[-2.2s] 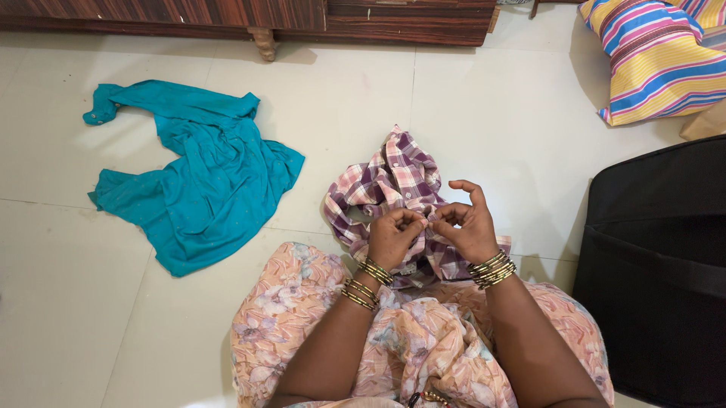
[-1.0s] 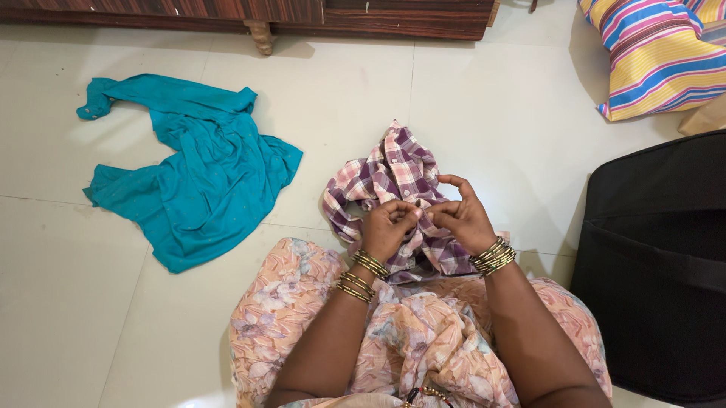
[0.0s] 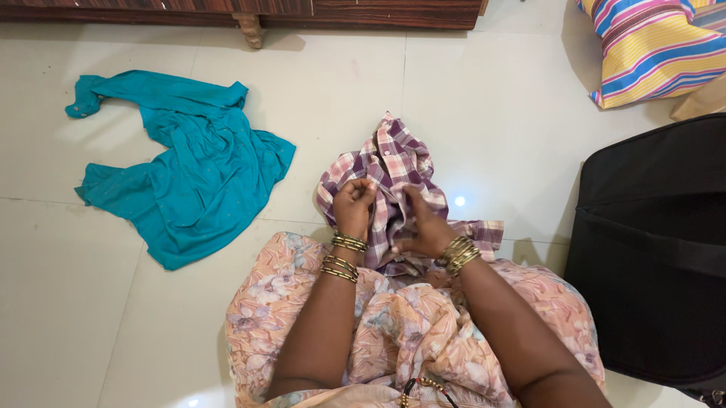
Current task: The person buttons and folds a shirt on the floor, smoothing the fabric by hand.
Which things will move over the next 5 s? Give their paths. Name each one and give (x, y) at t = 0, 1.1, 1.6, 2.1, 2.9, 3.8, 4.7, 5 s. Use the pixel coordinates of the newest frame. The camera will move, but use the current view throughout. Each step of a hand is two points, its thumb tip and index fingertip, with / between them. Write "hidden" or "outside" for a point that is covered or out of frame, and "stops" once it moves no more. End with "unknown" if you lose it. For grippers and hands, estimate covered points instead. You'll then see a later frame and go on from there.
purple and pink plaid shirt: (388, 197) (391, 190) (391, 193) (392, 183) stops
left hand: (373, 186)/(370, 185) (379, 184)/(378, 179) (373, 179)/(370, 177) (404, 199)/(403, 198) (407, 201)/(408, 196) (406, 204)/(409, 198) (408, 201)/(405, 199) (400, 198)/(398, 194)
right hand: (396, 243)/(405, 186) (397, 217)/(418, 181) (421, 198)/(427, 178) (424, 200)/(434, 167) (423, 204)/(439, 169) (416, 204)/(442, 168) (410, 207)/(433, 171) (404, 210)/(427, 175)

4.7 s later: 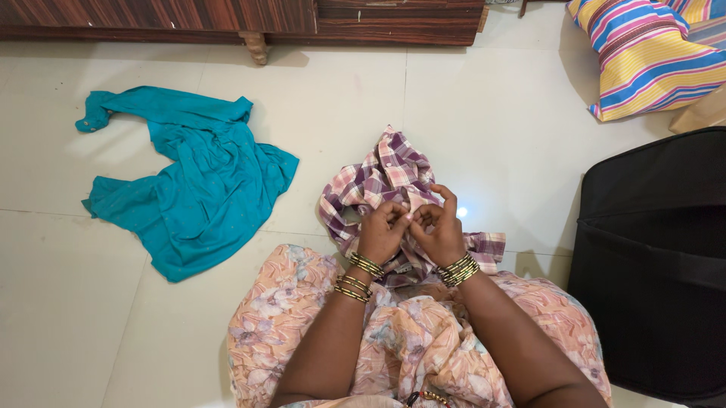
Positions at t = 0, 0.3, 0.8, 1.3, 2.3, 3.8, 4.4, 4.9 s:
purple and pink plaid shirt: (392, 196) (394, 195) (398, 201) (397, 202) (397, 207) (401, 205) stops
left hand: (409, 215)/(406, 213) (401, 213)/(399, 208) (400, 213)/(394, 196) (402, 210)/(391, 196) (403, 211)/(402, 211) (403, 213)/(391, 193) stops
right hand: (410, 221)/(433, 186) (405, 224)/(427, 191) (409, 222)/(432, 190) (407, 228)/(426, 190) (416, 221)/(431, 189) (423, 215)/(449, 184) (420, 218)/(442, 185) (421, 218)/(439, 186)

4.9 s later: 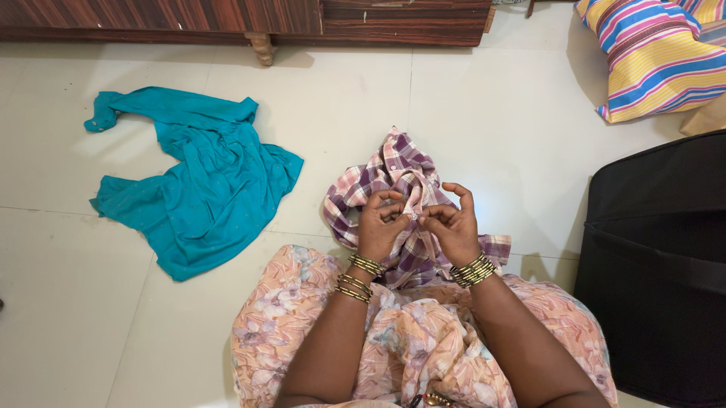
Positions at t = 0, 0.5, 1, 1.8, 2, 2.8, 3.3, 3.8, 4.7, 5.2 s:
purple and pink plaid shirt: (408, 206) (408, 204) (402, 194) (399, 199) (400, 200) (399, 202) (397, 203) (395, 207) (392, 225) (398, 228)
left hand: (409, 217)/(399, 196) (410, 218)/(399, 197) (408, 221)/(403, 200) (416, 216)/(413, 214) (418, 217)/(414, 219) (406, 216)/(407, 222) (405, 218)/(406, 226) (431, 286)/(428, 283) (404, 272)/(409, 251) (347, 204)/(332, 195)
right hand: (425, 220)/(444, 188) (422, 219)/(442, 189) (420, 222)/(442, 192) (430, 214)/(456, 187) (423, 218)/(450, 187) (415, 222)/(438, 190) (417, 222)/(431, 195) (436, 213)/(435, 195) (426, 213)/(429, 193) (438, 210)/(434, 203)

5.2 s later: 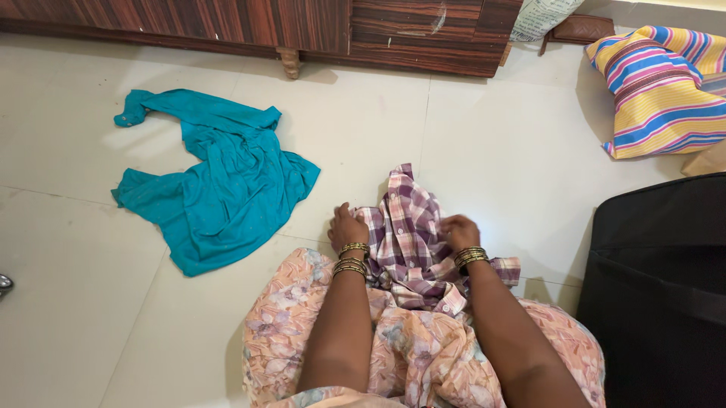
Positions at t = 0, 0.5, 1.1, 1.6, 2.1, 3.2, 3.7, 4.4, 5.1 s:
purple and pink plaid shirt: (408, 240) (413, 239) (559, 56) (446, 187) (439, 183) (459, 171) (508, 142) (453, 185) (422, 219)
left hand: (361, 213)/(347, 204) (371, 215)/(368, 221) (345, 27)/(344, 9) (357, 210)/(354, 202) (368, 245)/(371, 221) (364, 158)/(368, 150) outside (392, 77)/(363, 34) (417, 270)/(408, 265)
right hand: (447, 226)/(443, 220) (444, 222)/(443, 222) outside (539, 220)/(540, 211) (480, 253)/(476, 231) (566, 175)/(569, 177) outside (596, 60)/(609, 36) (461, 277)/(458, 273)

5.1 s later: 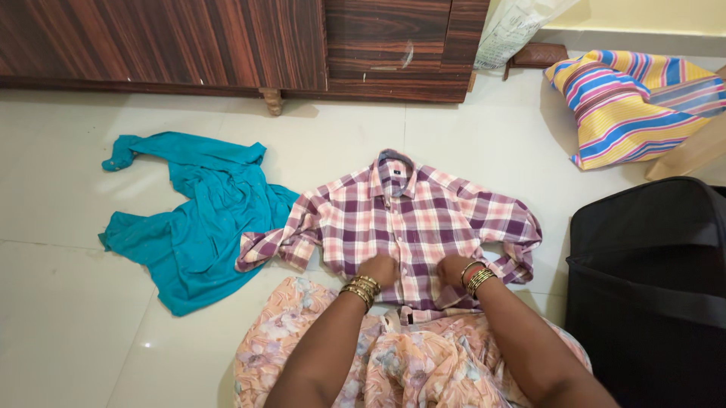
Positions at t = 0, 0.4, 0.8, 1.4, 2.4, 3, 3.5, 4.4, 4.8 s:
purple and pink plaid shirt: (403, 236) (391, 238) (389, 240) (383, 243) (393, 249) (398, 235) (528, 55) (409, 173) (408, 180)
left hand: (401, 287)/(392, 282) (400, 300)/(402, 275) (405, 305)/(408, 284) (401, 312)/(408, 287) (363, 228)/(361, 229) (318, 194)/(316, 195) outside (372, 230)/(348, 204) (367, 262)/(345, 215)
right hand: (445, 290)/(443, 287) (421, 264)/(421, 262) (402, 202)/(403, 207) (379, 214)/(383, 211) (429, 193)/(428, 188) (482, 175)/(485, 166) (721, 93)/outside (451, 283)/(442, 274) (512, 243)/(523, 246)

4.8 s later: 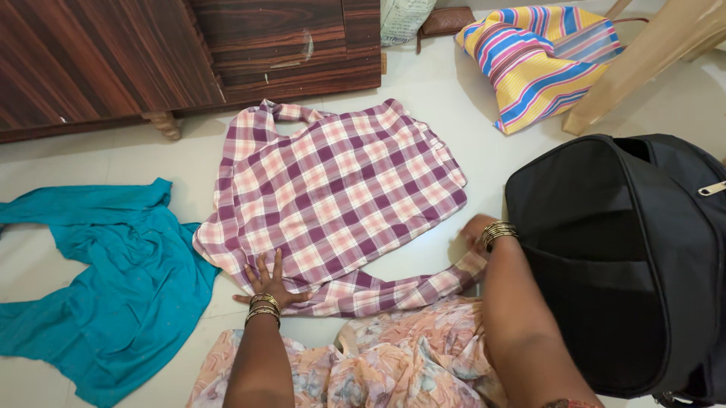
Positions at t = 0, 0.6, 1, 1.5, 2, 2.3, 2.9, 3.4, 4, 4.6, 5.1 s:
purple and pink plaid shirt: (338, 198) (336, 200) (337, 205) (338, 209) (351, 227) (347, 226) (331, 216) (339, 226) (346, 223) stops
left hand: (313, 299)/(278, 252) (312, 305)/(279, 254) (307, 306)/(277, 259) (227, 260)/(212, 264) (212, 278)/(213, 282) (209, 270)/(216, 274) (250, 261)/(220, 253) (249, 267)/(217, 258) (257, 266)/(227, 258) (246, 272)/(214, 264) (246, 271)/(216, 262)
right hand: (457, 239)/(469, 238) (458, 192)/(461, 191) (462, 222)/(474, 218) (470, 208)/(477, 200) (449, 187)/(457, 187) (449, 179)/(454, 178) (419, 172)/(421, 155) (409, 127)/(418, 131) (314, 277)/(305, 254) (374, 275)/(372, 247) (284, 321)/(275, 293)

